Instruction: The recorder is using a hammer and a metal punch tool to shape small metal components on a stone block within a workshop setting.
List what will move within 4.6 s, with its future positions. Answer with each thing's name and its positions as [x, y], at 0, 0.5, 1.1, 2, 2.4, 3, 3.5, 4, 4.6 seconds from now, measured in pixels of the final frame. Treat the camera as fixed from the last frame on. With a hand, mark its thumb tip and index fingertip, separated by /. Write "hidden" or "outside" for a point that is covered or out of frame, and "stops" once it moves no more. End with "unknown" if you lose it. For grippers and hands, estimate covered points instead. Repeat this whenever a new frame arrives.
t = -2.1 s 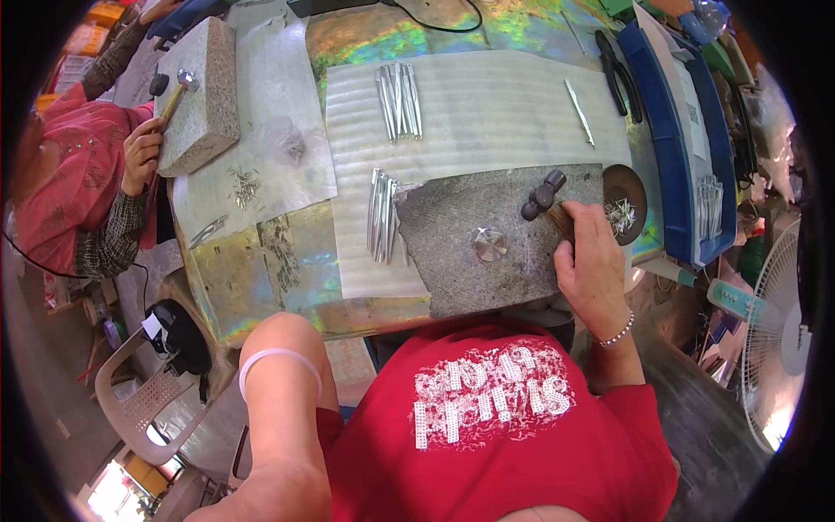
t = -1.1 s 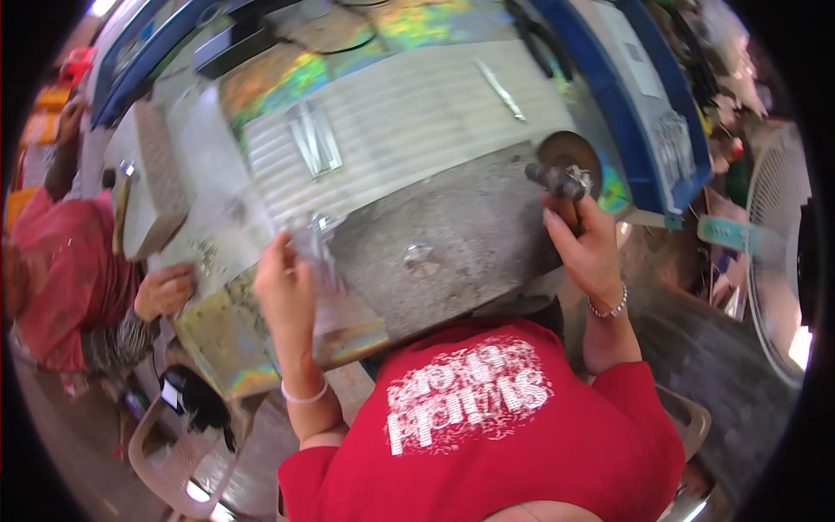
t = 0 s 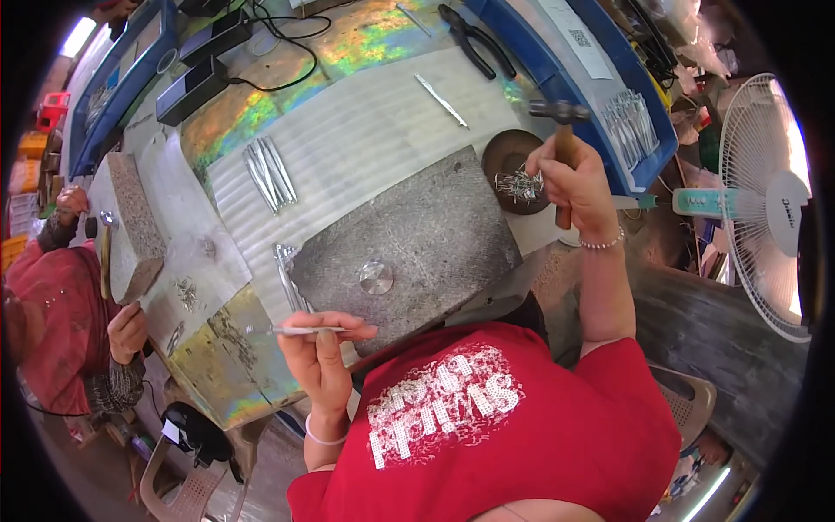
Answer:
ball-peen hammer with wooden handle: [562, 133] [443, 233] [404, 285] [420, 255] [434, 254] [434, 242] [340, 408] [325, 422] [332, 415]
slim silver metal handle: [300, 330] [341, 306] [342, 300] [309, 299] [327, 302] [373, 326] [392, 303] [401, 298] [398, 292]
tiny metal pin: [526, 170] [477, 222] [395, 304] [370, 292] hidden hidden hidden hidden hidden
left hand: [330, 329]/[317, 315] [368, 313]/[374, 293] [356, 306]/[373, 293] [347, 294]/[349, 287] [364, 291]/[367, 284] [374, 295]/[378, 286] [402, 310]/[389, 288] [393, 297]/[387, 288] [386, 299]/[390, 285]
right hand: [543, 165]/[546, 165] [452, 271]/[455, 258] [405, 310]/[404, 292] [445, 272]/[438, 240] [442, 277]/[438, 256] [441, 281]/[435, 251] [397, 358]/[381, 349] [489, 363]/[449, 329] [492, 355]/[444, 330]

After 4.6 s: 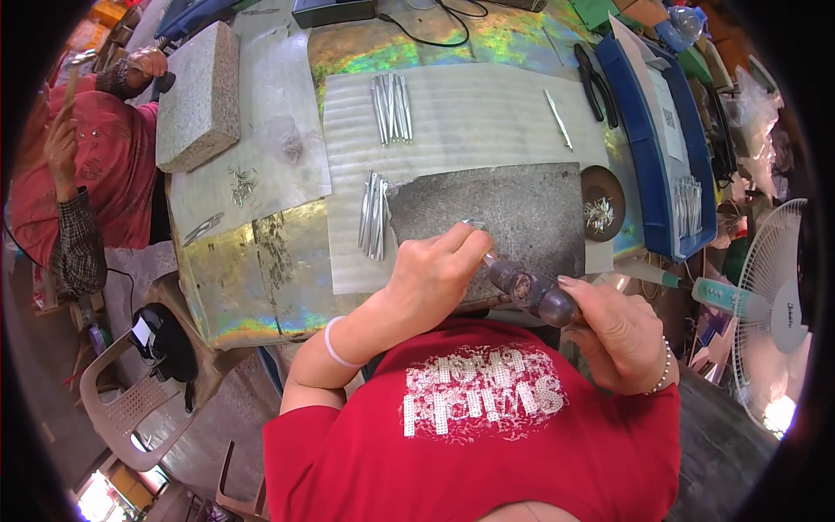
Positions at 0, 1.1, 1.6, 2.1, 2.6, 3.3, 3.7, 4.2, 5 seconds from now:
ball-peen hammer with wooden handle: [536, 295] [537, 285] [539, 209] [531, 209] stops
slim silver metal handle: [487, 257] [481, 253] [412, 207] [444, 205] [439, 209] [515, 250] [518, 251] [522, 257] [540, 297]
slim silver metal handle: [558, 120] [558, 120] [558, 120] [558, 120] [559, 106] [538, 249] [539, 248] [538, 254] [547, 294]
tiny metal pin: hidden hidden [482, 248] [490, 265] hidden hidden hidden hidden hidden
left hand: [469, 260]/[485, 247] [466, 257]/[481, 247] [435, 215]/[461, 226] [465, 217]/[469, 194] [456, 224]/[461, 204] [507, 262]/[513, 242] [502, 270]/[507, 251] [513, 282]/[511, 272] [570, 285]/[543, 280]
right hand: [573, 328]/[569, 281] [601, 337]/[592, 293] [555, 252]/[554, 212] [575, 159]/[577, 139] [563, 108]/[566, 102] [538, 248]/[528, 235] [527, 260]/[526, 240] [529, 260]/[528, 251] [566, 235]/[564, 250]

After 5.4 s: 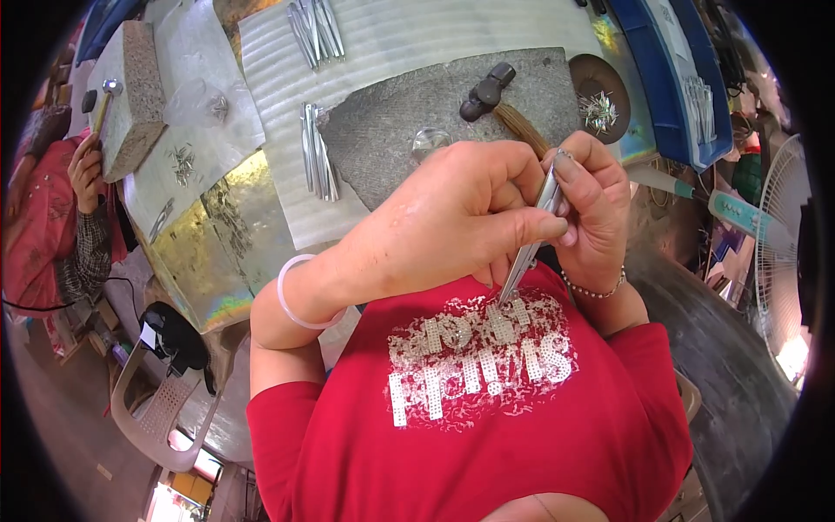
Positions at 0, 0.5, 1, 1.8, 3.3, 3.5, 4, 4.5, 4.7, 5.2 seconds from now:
ball-peen hammer with wooden handle: [501, 110] [501, 110] [501, 110] [501, 110] [503, 113] [502, 114] [523, 137] [529, 152] [459, 240] [548, 210]
slim silver metal handle: [531, 231] [515, 242] [518, 233] [507, 217] [352, 158] [369, 152] [373, 166] [439, 200] [450, 180] [462, 180]
slim silver metal handle: [541, 224] [524, 235] [526, 227] [513, 216] outside stops
left hand: [569, 227]/[533, 220] [537, 223]/[515, 219] [530, 205]/[513, 212] [512, 191]/[497, 195] [401, 172]/[396, 156] [420, 162]/[415, 149] [417, 165]/[412, 153] [424, 185]/[440, 160] [440, 190]/[447, 155] [439, 178]/[445, 164]
right hand: [561, 155]/[560, 167] [534, 162]/[533, 177] [533, 150]/[530, 169] [510, 135]/[514, 157] [538, 159]/[537, 110] [539, 168]/[535, 118] [537, 182]/[537, 137] [515, 213]/[511, 159] [482, 237]/[481, 201] [574, 264]/[566, 190]

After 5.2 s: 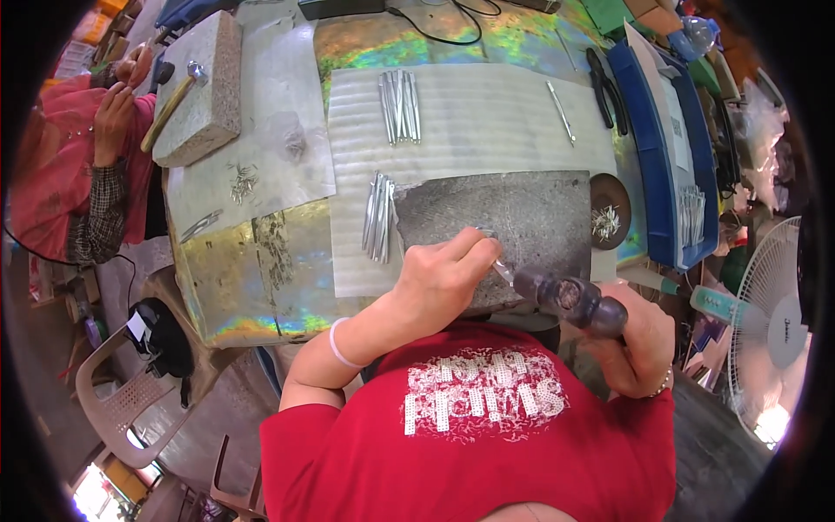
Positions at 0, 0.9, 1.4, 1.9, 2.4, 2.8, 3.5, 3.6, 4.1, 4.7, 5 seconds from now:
ball-peen hammer with wooden handle: [574, 300] [599, 270] [556, 198] stops
slim silver metal handle: [500, 269] [458, 258] [459, 241] [519, 267] [502, 302] [501, 296] [491, 288] [487, 262] [380, 109] hidden hidden
left hand: [481, 264]/[491, 254] [481, 262]/[490, 255] [481, 256]/[487, 244] [480, 283]/[485, 266] [501, 312]/[500, 301] [499, 306]/[499, 295] [484, 299]/[483, 278] [463, 287]/[463, 261] [388, 81]/[388, 76] [364, 203]/[362, 178] [359, 205]/[362, 177]
right hand: [579, 337]/[586, 289] [599, 310]/[612, 259] [541, 266]/[548, 229] [546, 253]/[553, 247] [508, 268]/[511, 266] [502, 262]/[499, 257] [504, 254]/[500, 253] [513, 246]/[509, 243] [526, 264]/[531, 248] [534, 265]/[540, 256] [560, 247]/[571, 220]

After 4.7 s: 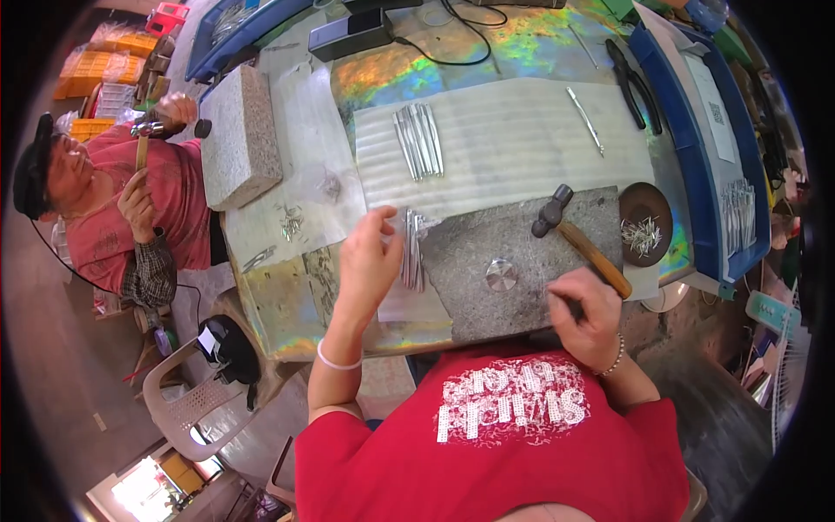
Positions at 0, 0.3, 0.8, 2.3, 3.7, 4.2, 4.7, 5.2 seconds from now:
ball-peen hammer with wooden handle: [569, 231] [563, 227] [614, 225] [670, 192] [578, 281] [529, 263] [550, 253] [559, 257]
slim silver metal handle: hidden hidden [368, 265] [428, 303] [463, 292] [415, 287] [440, 277] [448, 284]
tiny metal pin: hidden hidden hidden hidden [511, 307] [469, 297] [492, 284] hidden
left hand: [396, 238]/[392, 214] [393, 240]/[393, 213] [369, 269]/[351, 242] [453, 299]/[454, 291] [480, 300]/[495, 291] [431, 291]/[440, 284] [477, 284]/[482, 278] [483, 282]/[487, 279]
right hand: [554, 294]/[556, 287] [583, 273]/[590, 246] [613, 261]/[618, 240] [662, 215]/[666, 216] [521, 311]/[528, 300] [518, 297]/[529, 258] [535, 291]/[544, 260] [540, 292]/[548, 268]

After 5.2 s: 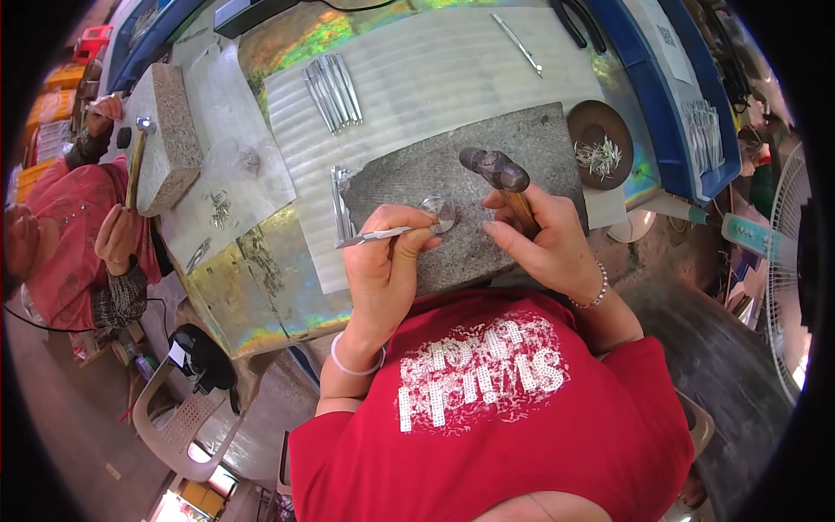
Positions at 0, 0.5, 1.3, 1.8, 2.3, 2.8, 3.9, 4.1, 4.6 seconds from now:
ball-peen hammer with wooden handle: [505, 184] [507, 194] [545, 276] [516, 299] hidden [494, 298] [514, 176] stops
slim silver metal handle: [517, 44] [517, 44] [517, 44] [517, 44] [517, 44] [517, 44] [517, 44] [522, 44] [570, 146]
slim silver metal handle: [382, 235] [444, 262] [459, 247] [462, 241] [470, 240] [459, 233] [360, 202] [354, 233] [402, 229]
left hand: [422, 226]/[426, 223] [434, 242]/[445, 224] [437, 241]/[448, 230] [442, 244]/[451, 225] [440, 243]/[452, 225] [438, 237]/[453, 222] [394, 221]/[381, 178] [370, 236]/[389, 222] [410, 245]/[430, 220]
right hand: [492, 229]/[497, 201] [488, 249]/[487, 219] [548, 319]/[542, 262] [548, 333]/[530, 287] [604, 391]/[586, 339] [581, 346]/[563, 299] [539, 62]/[540, 47] [505, 27]/[515, 24] [566, 147]/[559, 122]

